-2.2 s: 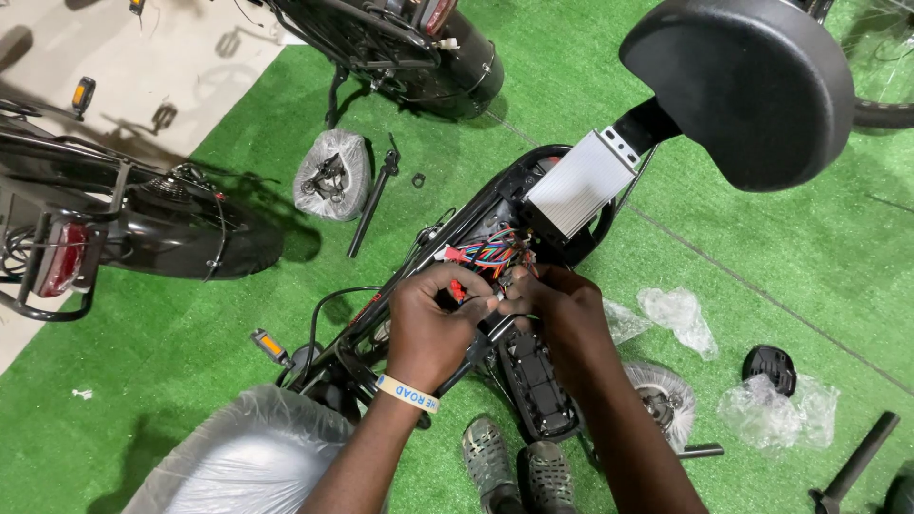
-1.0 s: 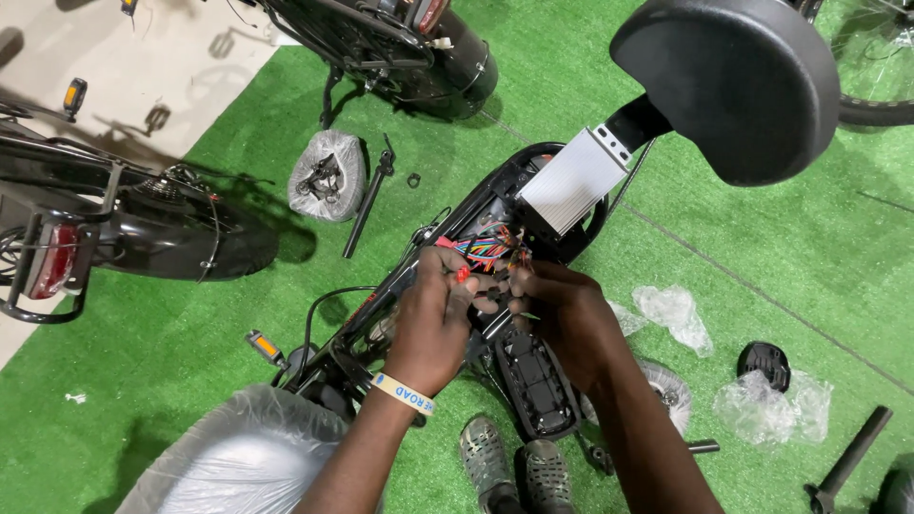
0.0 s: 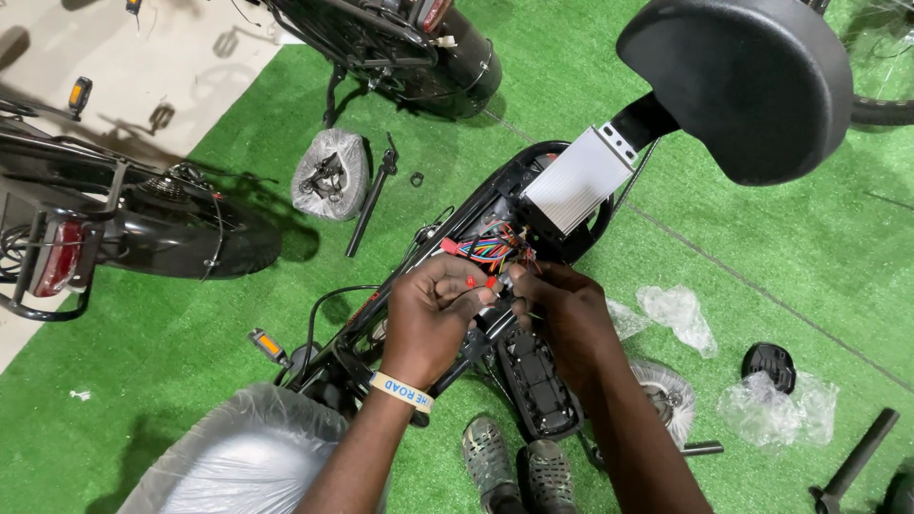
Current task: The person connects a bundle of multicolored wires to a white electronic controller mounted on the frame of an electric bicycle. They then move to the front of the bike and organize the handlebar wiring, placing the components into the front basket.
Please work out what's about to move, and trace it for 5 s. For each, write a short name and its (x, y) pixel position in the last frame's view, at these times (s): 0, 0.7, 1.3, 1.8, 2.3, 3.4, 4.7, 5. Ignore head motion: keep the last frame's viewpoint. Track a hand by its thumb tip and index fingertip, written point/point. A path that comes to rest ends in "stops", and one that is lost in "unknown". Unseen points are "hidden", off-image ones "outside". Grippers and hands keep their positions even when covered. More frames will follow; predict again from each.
left hand: (490, 289)/(486, 278) (493, 291)/(488, 278) (481, 284)/(489, 279) (480, 286)/(489, 282) (478, 285)/(485, 278) (494, 314)/(489, 281) (495, 304)/(472, 280) (499, 311)/(468, 286)
right hand: (509, 271)/(518, 272) (510, 272)/(517, 273) (500, 279)/(510, 275) (498, 272)/(507, 272) (497, 282)/(507, 278) (515, 290)/(518, 283) (512, 274)/(518, 277) (508, 270)/(513, 275)

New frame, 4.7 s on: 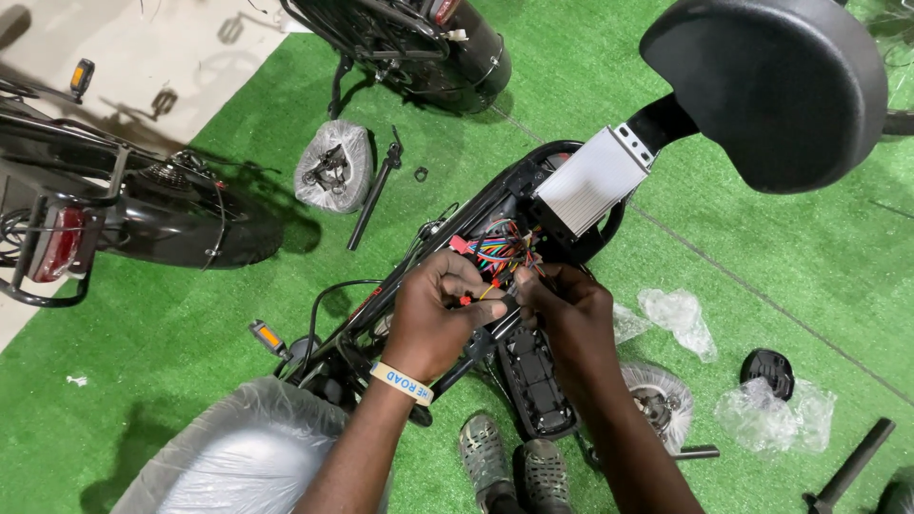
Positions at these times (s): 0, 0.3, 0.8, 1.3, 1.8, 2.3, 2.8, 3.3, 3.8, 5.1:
left hand: (503, 304)/(481, 279) (506, 311)/(476, 284) (503, 307)/(473, 285) (495, 304)/(468, 287) (492, 301)/(469, 285) (497, 300)/(471, 279) (499, 305)/(476, 282) (497, 300)/(465, 274) (497, 301)/(469, 277) (498, 305)/(460, 279)
right hand: (521, 274)/(526, 277) (518, 270)/(522, 275) (520, 269)/(523, 268) (524, 271)/(527, 269) (523, 276)/(523, 271) (508, 285)/(518, 280) (513, 287)/(519, 284) (507, 296)/(513, 293) (518, 292)/(517, 286) (525, 298)/(517, 298)

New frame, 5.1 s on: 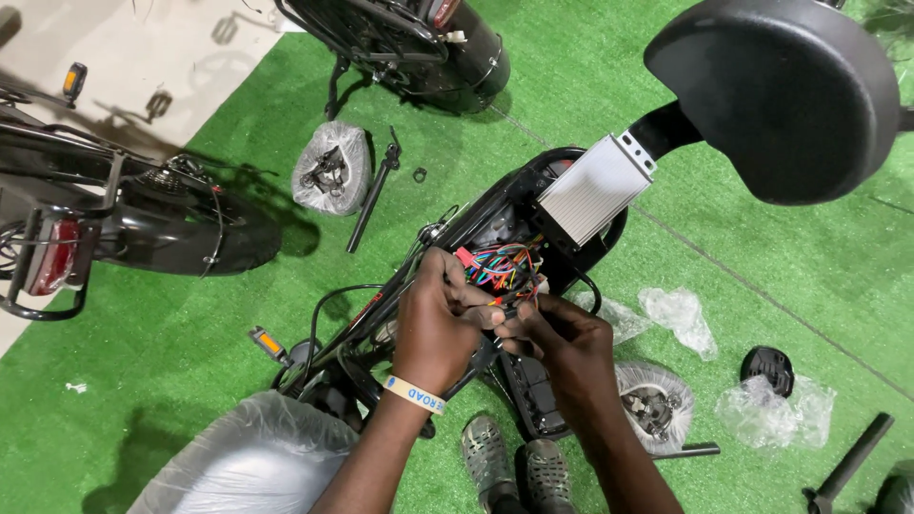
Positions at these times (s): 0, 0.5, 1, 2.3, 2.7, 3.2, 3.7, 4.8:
left hand: (498, 314)/(460, 289) (479, 320)/(486, 306) (471, 310)/(458, 287) (477, 315)/(480, 313) (477, 316)/(477, 313) (490, 315)/(466, 311) (369, 469)/(322, 448) outside
right hand: (525, 307)/(516, 306) (537, 305)/(525, 300) (490, 289)/(488, 282) (492, 290)/(507, 291) (495, 299)/(507, 299) (501, 303)/(513, 300) (546, 306)/(562, 279) (588, 194)/(668, 173)

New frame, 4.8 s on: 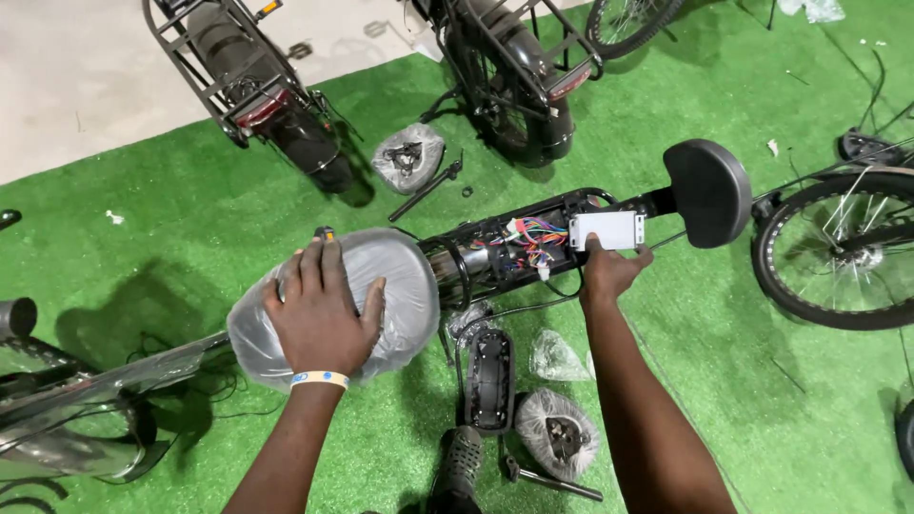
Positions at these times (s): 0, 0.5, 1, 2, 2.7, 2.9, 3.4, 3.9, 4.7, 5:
silver-white controller box: (606, 230) (579, 238) (590, 222) (586, 238) (586, 238) hidden hidden hidden hidden hidden
left hand: (382, 287)/(334, 246) (383, 286)/(333, 244) (379, 287)/(329, 246) (324, 374)/(296, 338) (269, 335)/(287, 331) (275, 316)/(292, 309) outside outside outside outside
right hand: (592, 234)/(641, 242) (595, 237)/(611, 219) (595, 229)/(629, 222) (330, 298)/(338, 250) (222, 336)/(241, 309) (224, 361)/(222, 329) (210, 390)/(210, 316) outside outside outside

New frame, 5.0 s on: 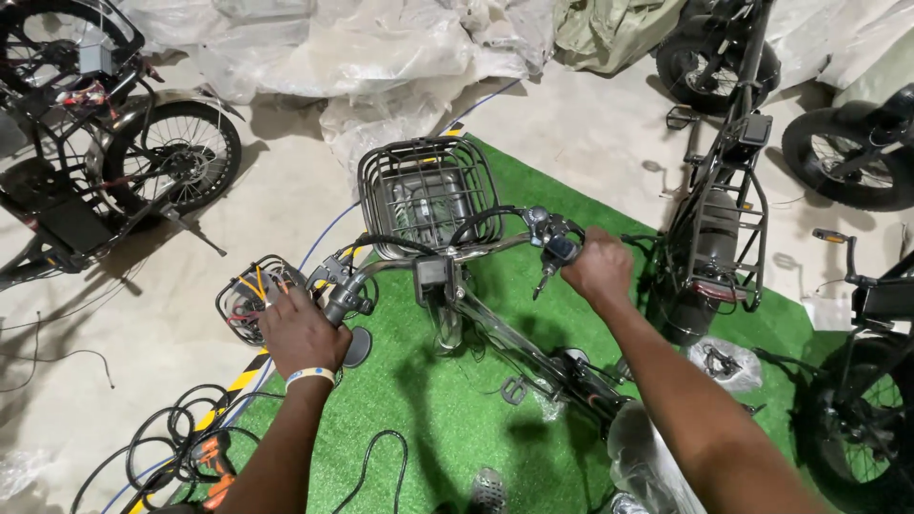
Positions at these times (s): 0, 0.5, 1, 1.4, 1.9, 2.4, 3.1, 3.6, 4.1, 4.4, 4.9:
bicycle handlebar with front basket: (436, 263) (434, 263) (428, 263) (429, 265) (427, 263) (437, 258) (450, 265) (468, 278) (477, 260) (476, 262) hidden
left hand: (336, 331)/(301, 297) (341, 341)/(295, 300) (330, 334)/(294, 299) (333, 341)/(292, 302) (336, 339)/(292, 303) (338, 339)/(299, 308) (318, 396)/(300, 347) (327, 375)/(328, 351) (289, 244)/(300, 244) (268, 234)/(292, 236) (209, 258)/(214, 265)
right hand: (566, 267)/(585, 250) (565, 268)/(585, 224) (543, 267)/(533, 279) (535, 265)/(533, 282) (534, 267)/(527, 284) (535, 265)/(528, 274) (288, 288)/(356, 288) (294, 288)/(344, 289) (295, 220)/(336, 224) (303, 241)/(334, 218) (242, 256)/(256, 257)

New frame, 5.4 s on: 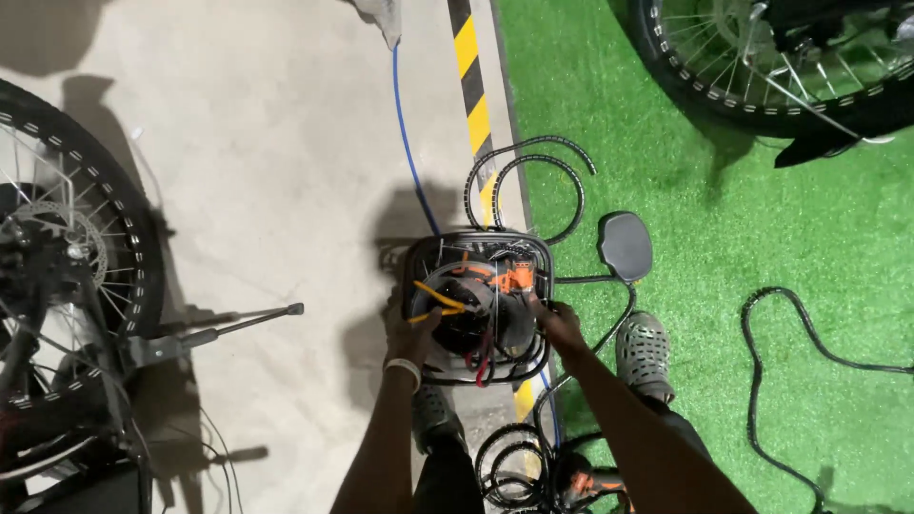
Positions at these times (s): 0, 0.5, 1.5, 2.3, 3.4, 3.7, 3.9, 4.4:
wire basket of tools: (477, 308) (478, 307) hidden hidden hidden hidden outside outside
left hand: (435, 305)/(411, 302) (424, 304)/(387, 304) unknown

